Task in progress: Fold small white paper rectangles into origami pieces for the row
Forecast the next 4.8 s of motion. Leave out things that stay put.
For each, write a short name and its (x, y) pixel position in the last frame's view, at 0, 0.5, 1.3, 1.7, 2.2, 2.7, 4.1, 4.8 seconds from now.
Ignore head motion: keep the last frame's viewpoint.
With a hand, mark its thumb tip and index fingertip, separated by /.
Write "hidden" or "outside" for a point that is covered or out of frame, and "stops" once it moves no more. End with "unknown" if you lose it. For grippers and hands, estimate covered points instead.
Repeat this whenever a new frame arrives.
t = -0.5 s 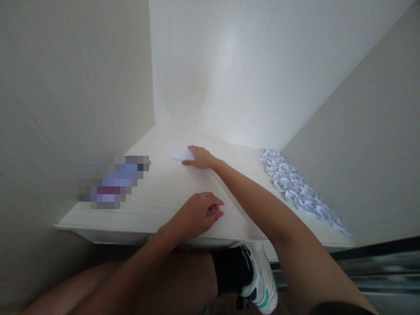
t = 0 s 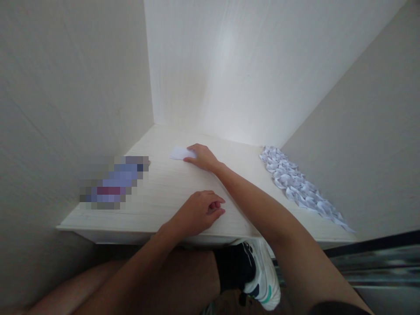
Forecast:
small white paper rectangle: (182, 153) (189, 160) (207, 177) (204, 178) (203, 178) (205, 166) (210, 176) (208, 178)
left hand: (222, 209)/(225, 206) (222, 208)/(225, 205) (205, 168)/(199, 167) (201, 167)/(194, 164) (198, 168)/(192, 160) (197, 168)/(187, 160) (207, 172)/(198, 163) (207, 172)/(198, 167)

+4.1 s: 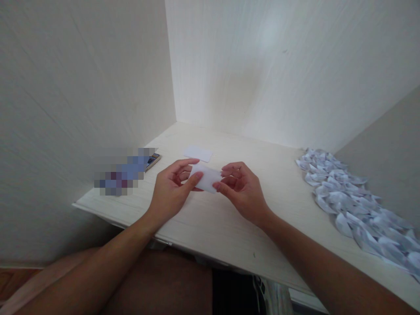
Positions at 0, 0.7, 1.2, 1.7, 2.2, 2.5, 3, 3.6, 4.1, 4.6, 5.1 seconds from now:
small white paper rectangle: (207, 179) (205, 181) (209, 181) (209, 185) (210, 186) (208, 185) (206, 186) (209, 192) (211, 194) (215, 209) (216, 212)
left hand: (206, 173)/(199, 161) (206, 173)/(199, 166) (206, 175)/(199, 168) (206, 178)/(203, 171) (204, 180)/(202, 174) (201, 179)/(201, 172) (203, 179)/(200, 175) (204, 184)/(200, 183) (205, 188)/(203, 183) (212, 199)/(207, 192) (211, 202)/(203, 197)
right hand: (212, 185)/(223, 173) (214, 178)/(219, 184) (217, 178)/(222, 173) (216, 180)/(217, 178) (216, 181)/(216, 178) (215, 181)/(214, 175) (214, 183)/(214, 179) (212, 185)/(212, 181) (212, 186)/(211, 186) (207, 195)/(208, 191) (209, 196)/(209, 190)

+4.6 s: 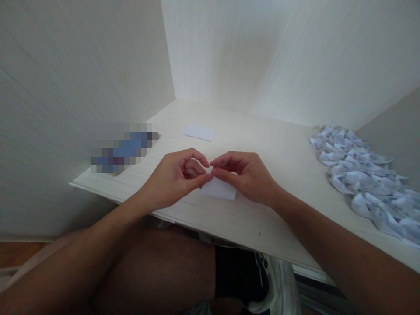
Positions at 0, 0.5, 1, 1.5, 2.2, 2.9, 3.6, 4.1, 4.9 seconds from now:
small white paper rectangle: (219, 187) (219, 191) (219, 191) (219, 194) (218, 191) (215, 175) (216, 172) (218, 172) (221, 169)
left hand: (215, 177)/(209, 170) (214, 180)/(205, 176) (213, 181)/(204, 176) (213, 184)/(205, 178) (211, 181)/(207, 177) (208, 167)/(205, 165) (208, 165)/(204, 164) (209, 164)/(207, 163) (208, 162)/(206, 156)
right hand: (209, 172)/(210, 169) (212, 174)/(211, 168) (211, 174)/(210, 170) (212, 177)/(211, 173) (216, 167)/(217, 164) (212, 169)/(212, 169) (213, 167)/(212, 165) (213, 165)/(217, 168) (217, 160)/(220, 164)

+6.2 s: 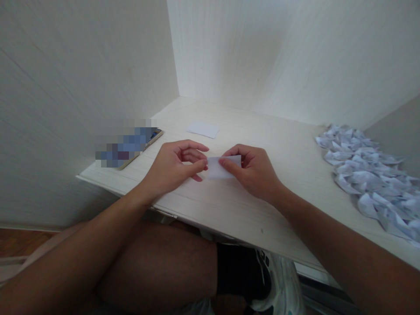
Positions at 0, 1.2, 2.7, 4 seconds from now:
small white paper rectangle: (222, 167) (221, 174) (225, 167) (219, 148)
left hand: (211, 162)/(210, 152) (213, 163)/(213, 167) (212, 174)/(217, 160) (213, 147)/(209, 152)
right hand: (220, 159)/(221, 163) (217, 165)/(218, 169) (218, 160)/(222, 162) (222, 147)/(220, 154)

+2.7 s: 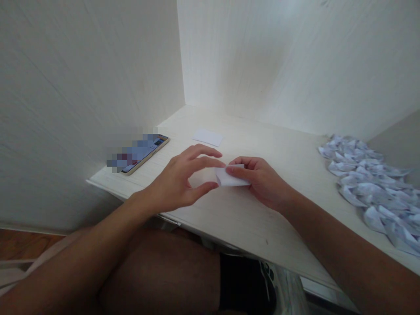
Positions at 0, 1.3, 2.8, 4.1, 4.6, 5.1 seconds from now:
small white paper rectangle: (231, 176) (225, 158) (220, 156) (214, 162) stops
left hand: (218, 183)/(223, 169) (220, 157)/(215, 161) (215, 158)/(203, 150) (225, 175)/(215, 141) (230, 167)/(221, 151) (227, 157)/(216, 140)
right hand: (224, 169)/(228, 171) (229, 158)/(226, 163) (231, 157)/(237, 152) (227, 167)/(223, 166) (226, 164)/(232, 157) (226, 165)/(229, 161)

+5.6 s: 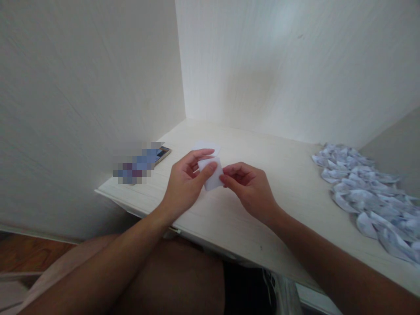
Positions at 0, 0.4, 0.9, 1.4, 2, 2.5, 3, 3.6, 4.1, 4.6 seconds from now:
small white paper rectangle: (211, 174) (215, 177) (213, 183) (214, 182) (215, 182) (215, 182) (215, 184) (220, 178) (214, 192) (214, 191)
left hand: (218, 162)/(214, 152) (213, 170)/(214, 158) (211, 181)/(212, 172) (212, 177)/(210, 170) (212, 176)/(211, 169) (211, 176)/(210, 169) (212, 177)/(211, 173) (213, 175)/(209, 165) (214, 180)/(211, 166) (214, 179)/(211, 167)
right hand: (218, 176)/(221, 176) (221, 173)/(220, 172) (220, 176)/(218, 176) (218, 176)/(218, 174) (220, 176)/(219, 173) (220, 175)/(219, 173) (218, 178)/(216, 177) (220, 172)/(223, 179) (215, 180)/(217, 188) (217, 180)/(216, 187)

